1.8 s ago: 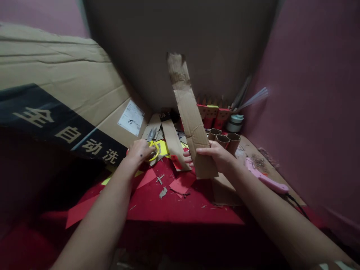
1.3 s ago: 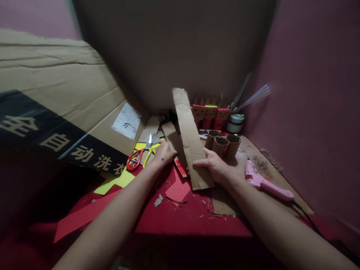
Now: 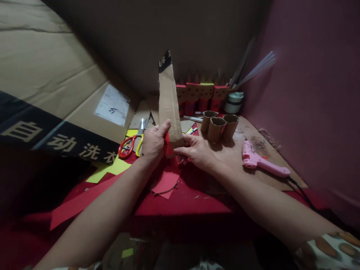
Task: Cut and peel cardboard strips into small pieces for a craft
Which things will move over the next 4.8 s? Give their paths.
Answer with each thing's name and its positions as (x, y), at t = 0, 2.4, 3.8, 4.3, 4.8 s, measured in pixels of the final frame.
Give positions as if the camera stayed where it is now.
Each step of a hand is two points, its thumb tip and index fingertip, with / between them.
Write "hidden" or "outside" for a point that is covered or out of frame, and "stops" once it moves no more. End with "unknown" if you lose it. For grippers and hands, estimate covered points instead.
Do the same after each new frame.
plain cardboard strip with peeled corrugated side: (170, 105) (164, 130) (127, 99) (144, 112) (144, 114)
cardboard strip with red sticker: (164, 97) (131, 112) stops
left hand: (171, 119)/(172, 130) (155, 133)/(154, 128) (144, 110)/(157, 117) (160, 119)/(166, 124) (158, 120)/(161, 122)
right hand: (173, 151)/(172, 143) (181, 140)/(182, 135) (176, 147)/(163, 135) (177, 149)/(165, 135) (181, 139)/(167, 140)

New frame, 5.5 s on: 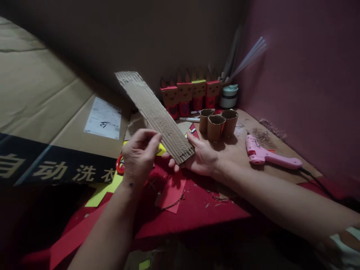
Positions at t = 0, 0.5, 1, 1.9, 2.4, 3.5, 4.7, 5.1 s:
plain cardboard strip with peeled corrugated side: (157, 118) (168, 119) (163, 119) (153, 125) (154, 123) (154, 115) (164, 129) (162, 128)
left hand: (160, 136)/(160, 137) (181, 154)/(179, 153) (179, 152)/(179, 155) (171, 143)/(163, 148) (169, 144)/(167, 143) (167, 140)/(165, 143) (162, 137)/(165, 132) (155, 136)/(151, 119)
right hand: (185, 131)/(163, 146) (184, 134)/(167, 137) (184, 135)/(169, 139) (175, 157)/(173, 152) (180, 138)/(173, 137) (173, 153)/(170, 151) (171, 159)/(167, 144) (178, 148)/(175, 134)

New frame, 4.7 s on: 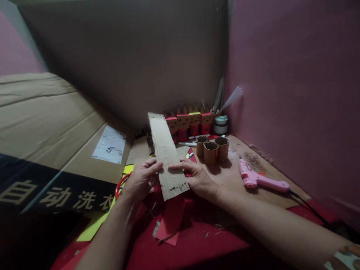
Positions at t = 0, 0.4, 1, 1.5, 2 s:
plain cardboard strip with peeled corrugated side: (166, 155) (165, 155) (153, 140) (125, 137) (129, 140)
left hand: (165, 163)/(167, 157) (158, 161)/(156, 147) (162, 136)/(165, 136) (162, 132)/(158, 131) (166, 138)/(160, 134)
right hand: (172, 183)/(169, 169) (179, 173)/(177, 160) (176, 168)/(172, 165) (171, 190)/(165, 190) (171, 190)/(165, 190)

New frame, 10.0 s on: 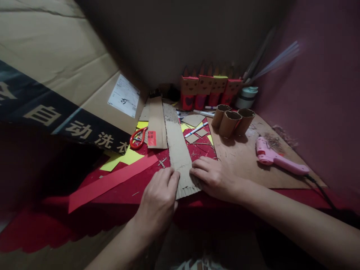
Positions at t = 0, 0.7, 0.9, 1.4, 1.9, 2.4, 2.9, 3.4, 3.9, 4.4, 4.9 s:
plain cardboard strip with peeled corrugated side: (177, 147) (177, 145) (177, 143) (177, 137) (177, 137) (178, 137) (178, 137) (180, 137) (174, 130) (176, 127) (176, 131)
left hand: (167, 191)/(180, 177) (165, 192)/(179, 176) (173, 180)/(179, 178) (177, 162)/(169, 174) (178, 164)/(168, 174) (176, 164)/(168, 173) (177, 165)/(168, 172) (178, 164)/(167, 173) (179, 156)/(179, 150) (177, 156)/(187, 148) (182, 153)/(181, 166)
right hand: (197, 174)/(192, 178) (194, 175)/(189, 178) (192, 175)/(188, 176) (184, 165)/(190, 167) (187, 168)/(187, 156) (189, 170)/(188, 161) (186, 163)/(184, 156) (184, 171)/(183, 167) (192, 160)/(186, 157) (198, 137)/(195, 152) (185, 152)/(185, 164)

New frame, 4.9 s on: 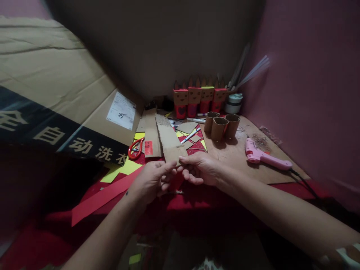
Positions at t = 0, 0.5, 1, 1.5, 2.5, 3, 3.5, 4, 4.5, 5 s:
plain cardboard strip with peeled corrugated side: (169, 140) (168, 135) (161, 133) (163, 130) (159, 112) (161, 110) (166, 110) (165, 114) (168, 111) (168, 103)
left hand: (176, 160)/(176, 172) (179, 163)/(178, 171) (176, 160)/(174, 172) (178, 163)/(176, 170) (181, 165)/(178, 161) (183, 153)/(181, 145) (182, 142)/(181, 142) (185, 144)/(186, 143) (182, 143)/(184, 141) (182, 140)/(183, 135)
right hand: (179, 158)/(179, 169) (178, 162)/(181, 170) (172, 170)/(175, 175) (178, 157)/(180, 170) (173, 157)/(173, 157) (179, 148)/(177, 149) (178, 157)/(177, 152) (180, 152)/(180, 154) (185, 144)/(186, 148) (188, 137)/(181, 138)

